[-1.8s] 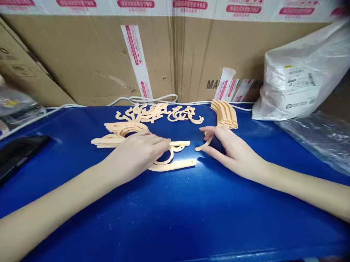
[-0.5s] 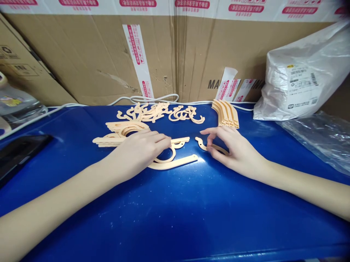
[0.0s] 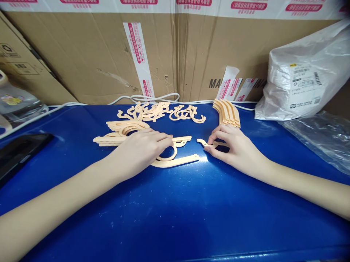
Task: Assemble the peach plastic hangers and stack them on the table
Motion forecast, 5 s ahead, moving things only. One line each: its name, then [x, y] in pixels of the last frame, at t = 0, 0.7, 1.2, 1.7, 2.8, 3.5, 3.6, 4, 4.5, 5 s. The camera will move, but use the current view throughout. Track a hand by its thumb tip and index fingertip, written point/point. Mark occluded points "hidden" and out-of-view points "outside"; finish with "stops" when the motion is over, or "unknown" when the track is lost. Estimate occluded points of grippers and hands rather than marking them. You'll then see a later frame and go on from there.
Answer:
peach folding hanger frame: [168, 156] [182, 154] [182, 155] [184, 154] [194, 153] [192, 150] [192, 150] [193, 151] [192, 153] [191, 156]
small curved peach hanger clip: [211, 145] [207, 145] [216, 138] [211, 143] [210, 155] [216, 149] [216, 149] [214, 154] [213, 157] [212, 160]
left hand: [164, 144]/[170, 148] [186, 163]/[182, 159] [187, 165]/[182, 162] [191, 161]/[184, 164] [195, 167]/[199, 162] [192, 158]/[191, 163] [193, 159]/[191, 164] [193, 160]/[189, 166] [192, 160]/[189, 165] [192, 164]/[188, 169]
right hand: [207, 147]/[209, 147] [208, 143]/[207, 147] [215, 139]/[214, 142] [212, 148]/[200, 146] [206, 165]/[203, 159] [206, 156]/[213, 161] [205, 156]/[213, 161] [206, 158]/[214, 159] [207, 158]/[216, 158] [205, 162]/[214, 158]

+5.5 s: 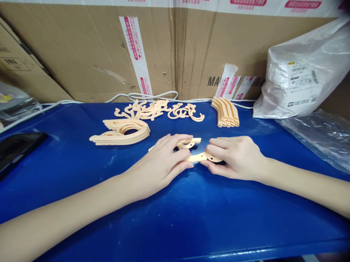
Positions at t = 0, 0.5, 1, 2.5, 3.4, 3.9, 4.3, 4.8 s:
peach folding hanger frame: [191, 154] [191, 155] [176, 155] [174, 156] [171, 165] [178, 157] [179, 156] [188, 157]
small curved peach hanger clip: [213, 159] [214, 160] [215, 170] [200, 151] [179, 173] [182, 163] [183, 162] [194, 163]
left hand: [192, 163]/[185, 168] [193, 163]/[186, 168] [176, 151]/[184, 145] [175, 147]/[178, 138] [175, 139]/[180, 137] [173, 141]/[185, 139] [164, 145]/[183, 139] [174, 151]/[186, 138]
right hand: [203, 160]/[214, 160] [203, 160]/[213, 161] [212, 172]/[214, 173] [204, 157]/[204, 154] [212, 205]/[187, 189] [213, 157]/[195, 155] [212, 162]/[199, 161] [207, 156]/[202, 155]

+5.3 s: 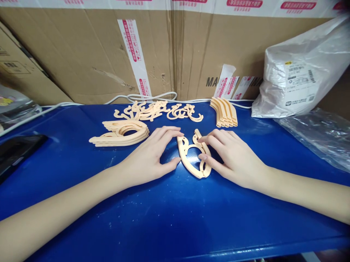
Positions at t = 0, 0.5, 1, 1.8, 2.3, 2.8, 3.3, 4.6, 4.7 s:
peach folding hanger frame: [193, 156] [185, 158] [184, 152] [183, 150] [123, 106] [122, 123] stops
small curved peach hanger clip: [202, 162] [199, 152] [196, 142] [198, 142] [140, 99] hidden hidden hidden hidden
left hand: [179, 158]/[184, 138] [190, 175]/[189, 136] [189, 171]/[186, 134] [188, 168]/[188, 133] [128, 117]/[120, 85] [122, 128]/[119, 100] [120, 128]/[123, 102] [123, 135]/[125, 110] [124, 135]/[125, 110]
right hand: [201, 156]/[199, 146] [200, 178]/[188, 147] [202, 149]/[208, 157] [210, 135]/[215, 154] [204, 152]/[196, 140] stops

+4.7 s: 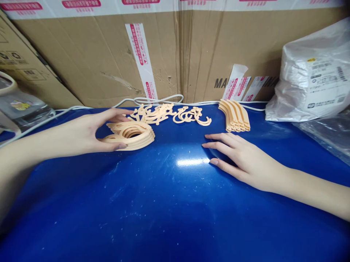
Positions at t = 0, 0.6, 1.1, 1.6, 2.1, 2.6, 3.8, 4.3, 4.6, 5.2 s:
left hand: [128, 142]/[130, 115] [125, 149]/[128, 115] [124, 148]/[127, 118] [120, 149]/[126, 119] [119, 149]/[124, 118] [119, 149]/[122, 115] [214, 165]/[207, 137] [212, 164]/[206, 140] stops
right hand: [213, 161]/[204, 148] [213, 162]/[203, 149] [212, 163]/[202, 150] [212, 162]/[203, 149] [213, 163]/[203, 149] [214, 162]/[204, 149] [223, 162]/[210, 146] [222, 162]/[210, 147] [222, 163]/[210, 148] [251, 114]/[239, 103]

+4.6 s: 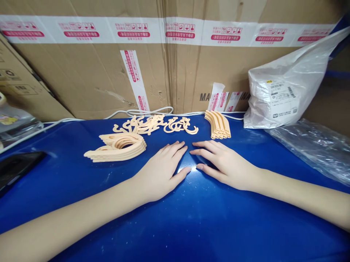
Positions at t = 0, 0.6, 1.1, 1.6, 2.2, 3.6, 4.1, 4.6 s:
pair of peach hanger arms: hidden hidden [224, 121] [223, 119] [216, 110] [194, 163] [190, 172] [188, 175]
right hand: [199, 166]/[191, 154] [215, 128]/[210, 118] [215, 119]/[221, 112] [219, 120]/[223, 114] [218, 116]/[216, 101] [198, 167]/[198, 166] [196, 178]/[206, 172] [195, 183]/[208, 175]

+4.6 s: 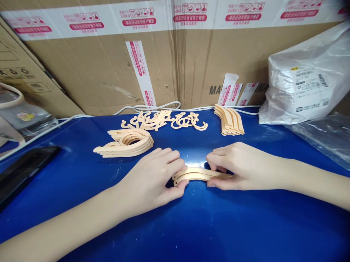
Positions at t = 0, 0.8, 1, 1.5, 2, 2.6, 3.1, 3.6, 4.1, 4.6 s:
peach hanger hook: [201, 127] [201, 127] [201, 127] [201, 127] [201, 127] [194, 124] [190, 120] [179, 138] [176, 149] [175, 152]
left hand: [185, 179]/[180, 181] [186, 177]/[180, 178] [186, 177]/[182, 177] [190, 179]/[187, 174] [187, 165]/[190, 157] [177, 160]/[183, 145] [176, 160]/[183, 145] [167, 150]/[169, 145] [169, 151]/[166, 150] [169, 151]/[166, 152]
right hand: [210, 184]/[224, 177] [212, 185]/[224, 175] [211, 184]/[224, 175] [210, 185]/[223, 173] [205, 130]/[211, 128] [198, 124]/[199, 128] [196, 124]/[195, 126] [184, 144]/[188, 146] [178, 158]/[185, 157] [176, 162]/[183, 159]

